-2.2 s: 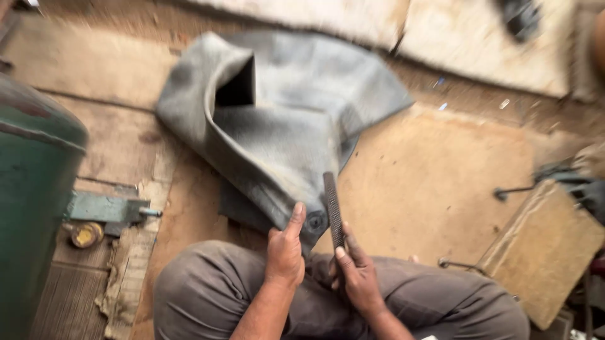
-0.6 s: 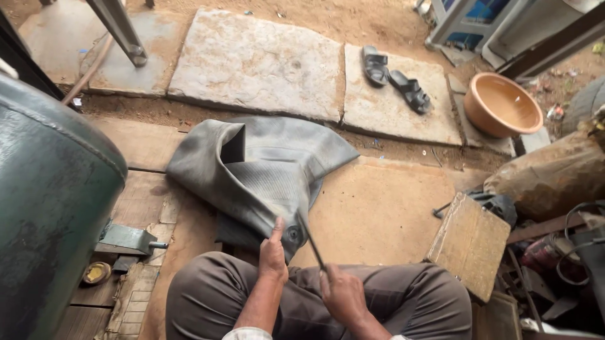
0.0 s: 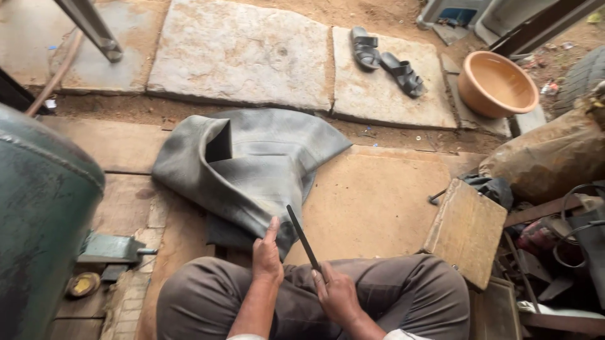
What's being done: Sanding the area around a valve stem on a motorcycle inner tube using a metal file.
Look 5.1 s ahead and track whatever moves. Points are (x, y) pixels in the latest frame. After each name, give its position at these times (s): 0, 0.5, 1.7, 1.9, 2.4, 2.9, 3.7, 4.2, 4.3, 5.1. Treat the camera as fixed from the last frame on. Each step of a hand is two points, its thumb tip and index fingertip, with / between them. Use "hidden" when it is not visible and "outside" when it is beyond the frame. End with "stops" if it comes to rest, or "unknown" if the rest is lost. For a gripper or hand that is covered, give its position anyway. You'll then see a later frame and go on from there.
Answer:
metal file: (303, 240) (305, 242) (285, 230) (278, 196) (272, 211) (279, 225) (276, 198) (269, 198) (270, 199) (291, 246)
gray rubber inner tube: (250, 170) (256, 165) (246, 172) stops
left hand: (273, 219)/(281, 228) (284, 244)/(281, 239) (278, 243)/(278, 232) (277, 242)/(279, 231) (275, 240)/(277, 231) (274, 242)/(276, 234) (280, 239)/(282, 231) (277, 238)/(279, 230) (275, 238)/(278, 230) (258, 225)/(273, 225)
right hand: (313, 273)/(319, 275) (312, 271)/(316, 270) (297, 262)/(299, 235) (289, 233)/(292, 208) (284, 246)/(285, 220) (293, 259)/(294, 233) (292, 229)/(294, 205) (286, 235)/(287, 209) (285, 231)/(285, 206) (303, 269)/(304, 242)

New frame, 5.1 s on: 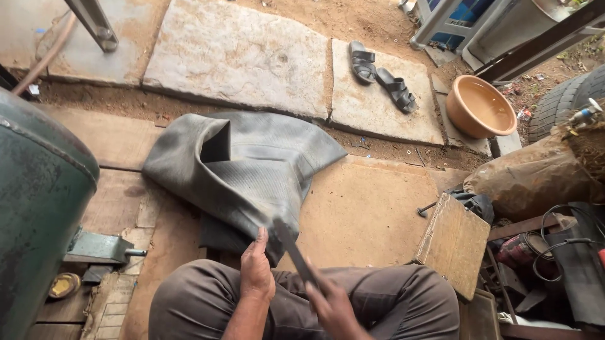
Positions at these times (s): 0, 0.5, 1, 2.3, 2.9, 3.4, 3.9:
metal file: (294, 253) (292, 230) (277, 208) (287, 204) (283, 209) (268, 202) (274, 224)
right hand: (306, 278)/(307, 250) (307, 262)/(307, 237) (288, 247)/(289, 221) (298, 243)/(299, 220) (295, 245)/(298, 220) (281, 239)/(283, 214) (289, 258)/(289, 230)

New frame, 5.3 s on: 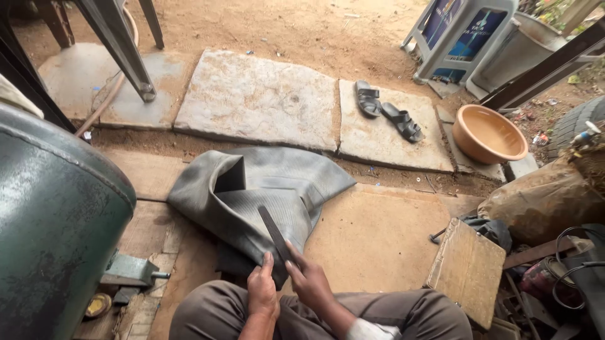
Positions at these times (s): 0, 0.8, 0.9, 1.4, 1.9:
metal file: (275, 234) (297, 277) (302, 284) (293, 263) (274, 236)
right hand: (290, 268)/(289, 243) (313, 302)/(311, 276) (317, 314)/(316, 289) (309, 294)/(309, 269) (288, 272)/(289, 249)

